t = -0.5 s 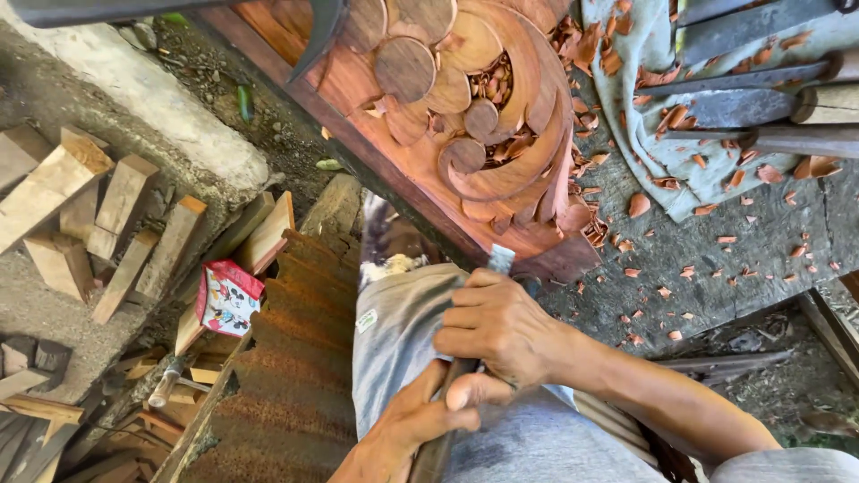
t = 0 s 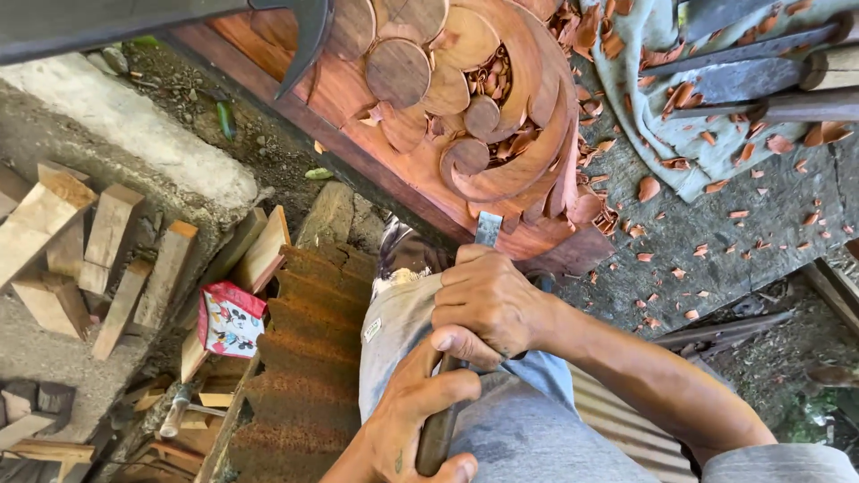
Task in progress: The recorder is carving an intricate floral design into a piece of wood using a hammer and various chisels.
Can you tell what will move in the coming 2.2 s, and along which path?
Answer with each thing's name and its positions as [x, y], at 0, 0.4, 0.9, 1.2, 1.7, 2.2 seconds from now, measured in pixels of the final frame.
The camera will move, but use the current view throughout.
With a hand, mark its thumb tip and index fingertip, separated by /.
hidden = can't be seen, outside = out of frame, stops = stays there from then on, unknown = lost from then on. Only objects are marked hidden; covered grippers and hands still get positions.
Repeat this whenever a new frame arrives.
flat chisel with dark wooden handle: [452, 360] [455, 344] [461, 341] [458, 337] [493, 320] [549, 367]
left hand: [469, 463]/[467, 398] [480, 444]/[473, 365] [491, 440]/[478, 377] [485, 442]/[480, 381] [534, 420]/[520, 364] outside/[561, 421]
right hand: [433, 343]/[463, 327] [435, 328]/[471, 318] [439, 331]/[470, 317] [437, 327]/[471, 314] [457, 328]/[489, 313] [550, 350]/[549, 340]

